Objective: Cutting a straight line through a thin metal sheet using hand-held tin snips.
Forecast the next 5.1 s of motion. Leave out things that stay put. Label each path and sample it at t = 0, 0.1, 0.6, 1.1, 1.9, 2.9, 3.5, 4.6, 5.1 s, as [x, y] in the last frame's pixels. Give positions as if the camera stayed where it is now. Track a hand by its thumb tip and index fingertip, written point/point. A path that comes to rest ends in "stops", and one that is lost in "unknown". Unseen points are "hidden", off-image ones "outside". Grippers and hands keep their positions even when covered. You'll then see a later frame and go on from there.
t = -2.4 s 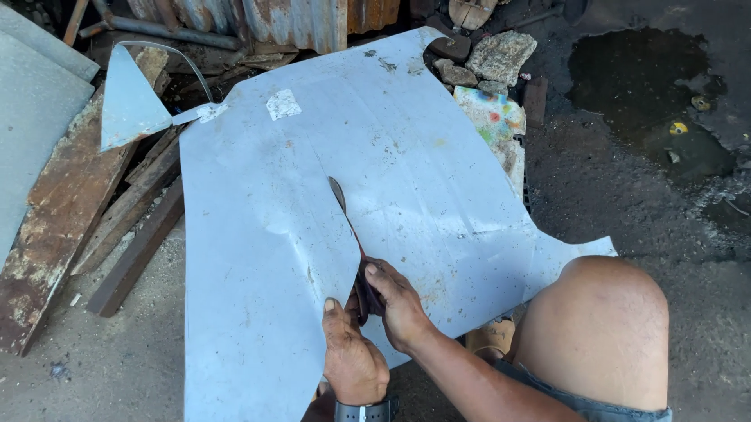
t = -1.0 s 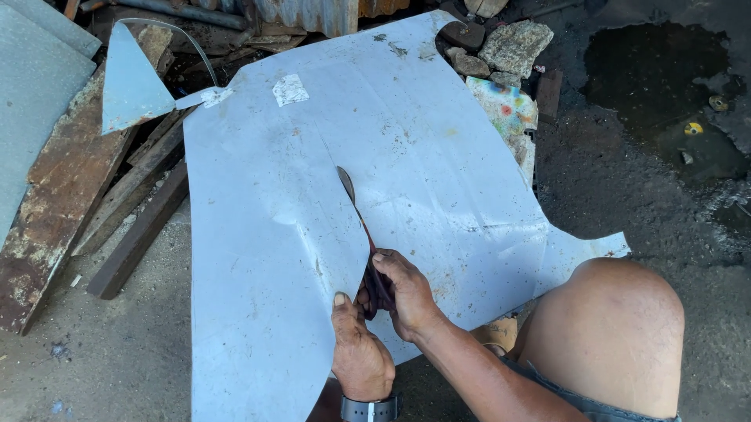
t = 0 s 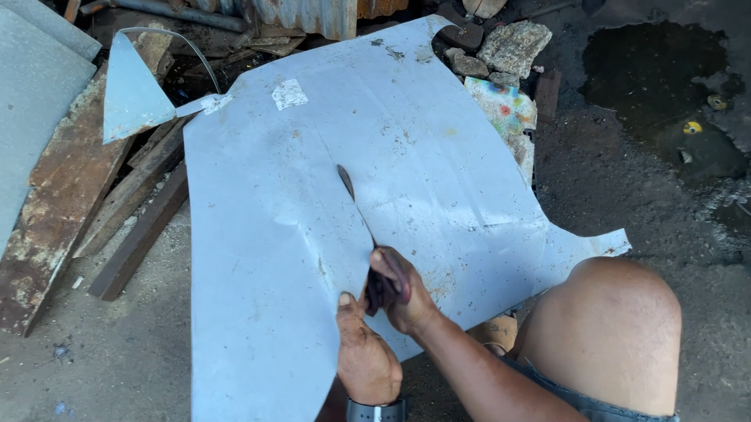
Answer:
large pale blue metal sheet: [361, 197] [361, 197] [363, 195] [363, 196] [362, 198] [348, 206] [369, 191] [375, 194] [375, 194]
red-handled tin snips: [373, 249] [374, 238] [371, 233] [371, 232] [376, 262] [389, 283] [377, 292] [373, 282] [374, 279]
left hand: [348, 294]/[343, 284] [369, 322]/[351, 300] [342, 296]/[367, 278] [339, 298]/[360, 282] [351, 307]/[348, 295] [364, 266]/[388, 254] [336, 289]/[366, 272] unknown
right hand: [371, 257]/[371, 270] [376, 250]/[373, 260] [372, 247]/[387, 263] [379, 251]/[378, 253] [382, 245]/[380, 268] [392, 269]/[374, 276] [394, 270]/[369, 273] [399, 269]/[375, 269] [397, 270]/[374, 268]

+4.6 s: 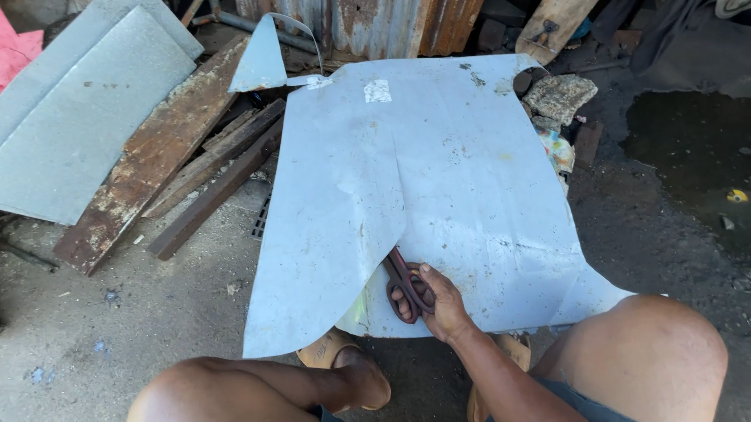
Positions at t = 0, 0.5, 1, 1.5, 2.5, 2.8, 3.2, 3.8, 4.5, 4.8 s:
red-handled tin snips: [400, 275] [400, 274] [398, 279] [398, 281] [428, 290] [427, 289] [431, 288] [433, 293] [435, 258] [435, 255]
right hand: [426, 266]/[403, 266] [424, 268]/[402, 266] [421, 271]/[398, 274] [422, 272]/[401, 270] [449, 279]/[427, 279] [451, 277]/[427, 277] [451, 276]/[428, 275] [451, 277]/[426, 276] [476, 280]/[445, 275] [479, 285]/[441, 286]

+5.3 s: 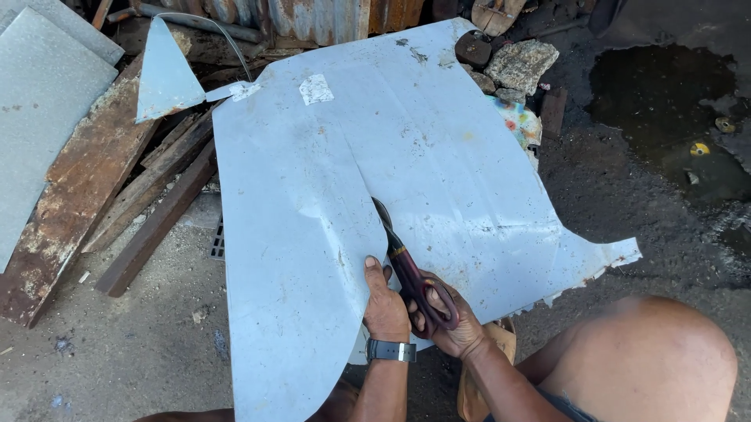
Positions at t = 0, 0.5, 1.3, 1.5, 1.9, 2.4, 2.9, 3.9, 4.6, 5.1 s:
large pale blue metal sheet: [375, 196] [381, 207] [378, 212] [379, 214] [383, 215] [384, 216] [383, 214] [386, 212] [392, 216] [402, 212]
red-handled tin snips: [404, 263] [410, 253] [403, 235] [400, 233] [400, 236] [399, 235] [397, 236] [405, 237] [405, 260] [411, 316]
left hand: [387, 277]/[371, 260] [398, 293]/[394, 281] [395, 309]/[369, 289] [387, 312]/[369, 293] [381, 311]/[378, 291] [399, 306]/[391, 288] [399, 313]/[371, 335] [362, 307]/[395, 294] [341, 294]/[387, 295] [341, 286]/[370, 306]
right hand: [430, 292]/[412, 272] [438, 280]/[405, 269] [412, 248]/[399, 261] [404, 259]/[402, 270] [405, 258]/[397, 260] [405, 259]/[395, 260] [404, 261]/[396, 265] [414, 259]/[402, 267] [425, 296]/[389, 281] [414, 360]/[415, 312]

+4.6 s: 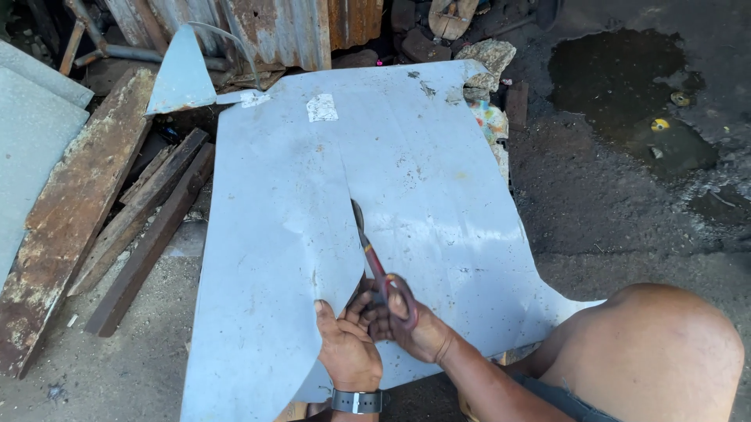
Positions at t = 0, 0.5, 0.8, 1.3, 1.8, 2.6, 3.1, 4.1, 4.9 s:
large pale blue metal sheet: [358, 223] [367, 218] [365, 221] [371, 221] [372, 214] [356, 147] [361, 146] [365, 156] [374, 152]
red-handled tin snips: [374, 264] [389, 318] [402, 292] [533, 164] [535, 162] [538, 128] [550, 129] [542, 158] [568, 163]
left hand: [317, 304]/[363, 300] [316, 296]/[347, 313] [325, 308]/[359, 292] [222, 207]/[218, 208] [221, 212]/[221, 228] [197, 176]/[204, 186] [206, 238]/[220, 259] [208, 263]/[223, 279] [213, 258]/[220, 272]
right hand: [394, 296]/[363, 286] [395, 360]/[393, 313] [423, 335]/[410, 295] [517, 168]/[531, 161] [524, 171]/[536, 169] [525, 141]/[537, 131] [533, 157]/[550, 140] [526, 185]/[541, 170] [548, 190]/[568, 178]

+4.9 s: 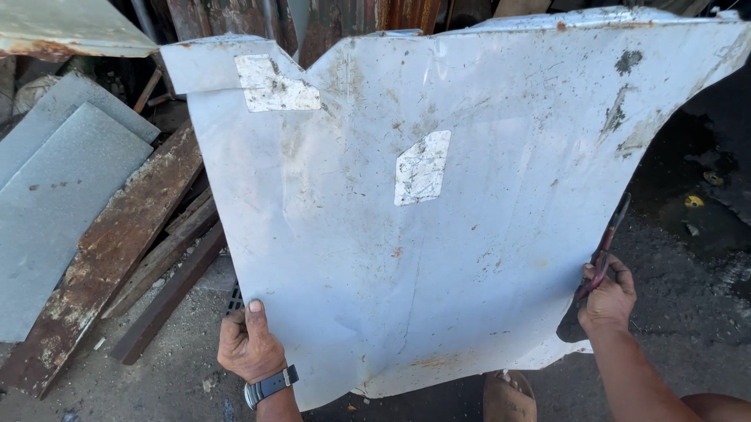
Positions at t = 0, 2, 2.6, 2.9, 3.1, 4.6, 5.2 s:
large pale blue metal sheet: [417, 217] [371, 210] [379, 214] [379, 205] [378, 206] [378, 208] [372, 213]
red-handled tin snips: [607, 244] [504, 58] [435, 251] [469, 236] [474, 223] [470, 219] [472, 213]
left hand: [255, 306]/[257, 320] [341, 312]/[348, 317] [424, 293]/[451, 299] [409, 284]/[430, 284] [265, 268]/[264, 260] [263, 307]/[236, 293] [281, 294]/[274, 291]
right hand: [585, 269]/[607, 259] [523, 63]/[519, 60] [474, 286]/[458, 267] [497, 271]/[488, 249] [502, 260]/[493, 238] [497, 251]/[489, 230] [495, 248]/[491, 226]

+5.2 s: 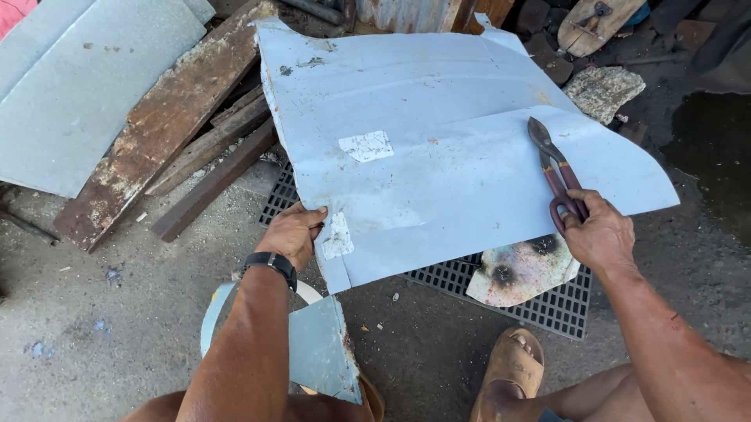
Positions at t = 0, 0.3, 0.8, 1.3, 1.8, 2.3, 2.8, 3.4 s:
large pale blue metal sheet: [444, 147] [443, 145] [447, 144] [445, 146] [450, 152] [456, 148] [409, 76] outside
red-handled tin snips: [557, 171] [557, 172] [604, 281] [478, 316] [480, 345] stops
left hand: [329, 212]/[322, 207] [332, 206]/[326, 199] [326, 227]/[333, 205] [317, 236]/[333, 205] [312, 176]/[286, 169] outside [454, 417]/[458, 379] [490, 417]/[471, 368]
right hand: [569, 216]/[571, 191] [573, 216]/[572, 191] [580, 292]/[587, 288] [471, 327]/[472, 327] [422, 271]/[406, 230] [410, 215]/[389, 185] [448, 80]/[464, 69] outside

